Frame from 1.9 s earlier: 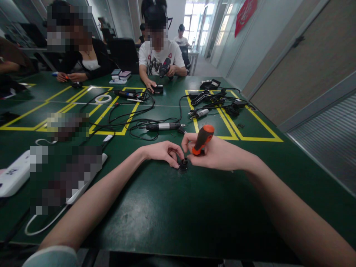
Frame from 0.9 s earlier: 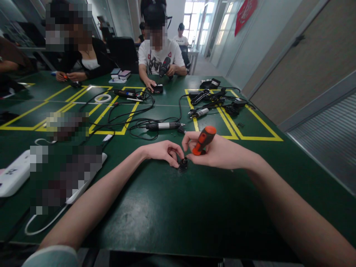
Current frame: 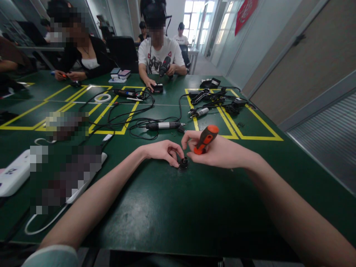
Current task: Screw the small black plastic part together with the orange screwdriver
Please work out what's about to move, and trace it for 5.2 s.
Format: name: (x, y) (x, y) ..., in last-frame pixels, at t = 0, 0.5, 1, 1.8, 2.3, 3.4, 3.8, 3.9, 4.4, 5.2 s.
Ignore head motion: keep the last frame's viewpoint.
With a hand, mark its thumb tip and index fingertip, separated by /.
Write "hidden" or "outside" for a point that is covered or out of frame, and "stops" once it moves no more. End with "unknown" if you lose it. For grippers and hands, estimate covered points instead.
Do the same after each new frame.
orange and black screwdriver: (205, 141) (200, 138) (206, 140) (200, 136) (208, 137) (207, 140) (206, 139) (209, 138) (210, 139) (209, 134)
right hand: (188, 159)/(185, 152) (191, 159)/(185, 154) (189, 158)/(187, 152) (181, 155)/(190, 155) (190, 156)/(189, 146) (208, 136)/(207, 138) (209, 124)/(208, 140) (209, 125)/(208, 139) (207, 128)/(207, 144) (212, 130)/(209, 139)

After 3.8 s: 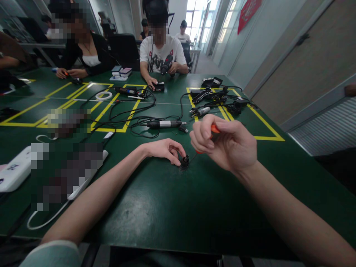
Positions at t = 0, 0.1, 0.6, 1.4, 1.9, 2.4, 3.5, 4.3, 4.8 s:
right hand: (213, 122)/(210, 139) (212, 123)/(211, 137) (210, 126)/(209, 142) (215, 128)/(211, 137) (205, 131)/(203, 135) (217, 131)/(207, 134) (214, 131)/(206, 131) (211, 127)/(201, 133) (213, 131)/(200, 141)

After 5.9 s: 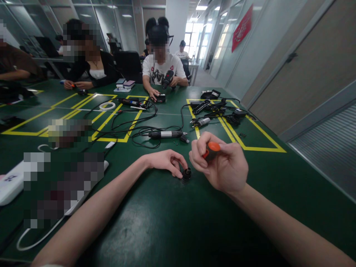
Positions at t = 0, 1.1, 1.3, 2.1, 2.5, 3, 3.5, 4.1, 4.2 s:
right hand: (216, 142)/(204, 154) (212, 142)/(199, 161) (217, 146)/(205, 151) (217, 131)/(206, 162) (214, 132)/(206, 156) (215, 133)/(210, 154) (214, 127)/(205, 152) (221, 127)/(206, 145) (215, 135)/(207, 144)

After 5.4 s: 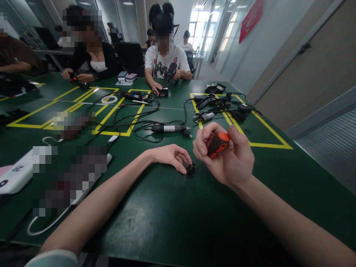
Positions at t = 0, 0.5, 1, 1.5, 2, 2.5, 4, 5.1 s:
orange and black screwdriver: (217, 145) (218, 144) (219, 145) (218, 145) (217, 144) (220, 144) (228, 155) (212, 166)
right hand: (231, 120)/(209, 141) (232, 123)/(212, 139) (230, 128)/(214, 141) (226, 129)/(214, 140) (226, 125)/(213, 141) (222, 121)/(215, 144) (209, 154)/(211, 150) (196, 166)/(194, 161)

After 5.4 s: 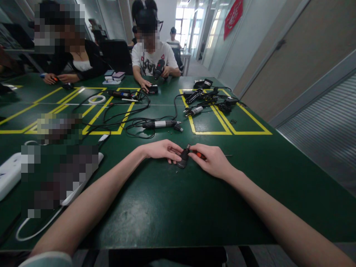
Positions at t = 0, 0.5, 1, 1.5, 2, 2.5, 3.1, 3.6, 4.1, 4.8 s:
orange and black screwdriver: (202, 156) (203, 157) (214, 169) (209, 170) (209, 139) (211, 137) (206, 134) (201, 138) (202, 138) (199, 136)
left hand: (183, 164)/(186, 160) (179, 169)/(184, 157) (181, 167)/(184, 156) (179, 166)/(184, 154) (179, 162)/(175, 151) (177, 165)/(173, 154) (177, 163)/(180, 155) (177, 164)/(177, 157) (176, 167)/(180, 156) (177, 166)/(181, 156)
right hand: (189, 155)/(186, 154) (193, 157)/(186, 151) (212, 164)/(202, 161) (207, 175)/(201, 171) (210, 139)/(211, 126) (202, 145)/(209, 123) (189, 151)/(192, 140) (186, 152)/(186, 148) (186, 152)/(188, 147) (185, 152)/(188, 143)

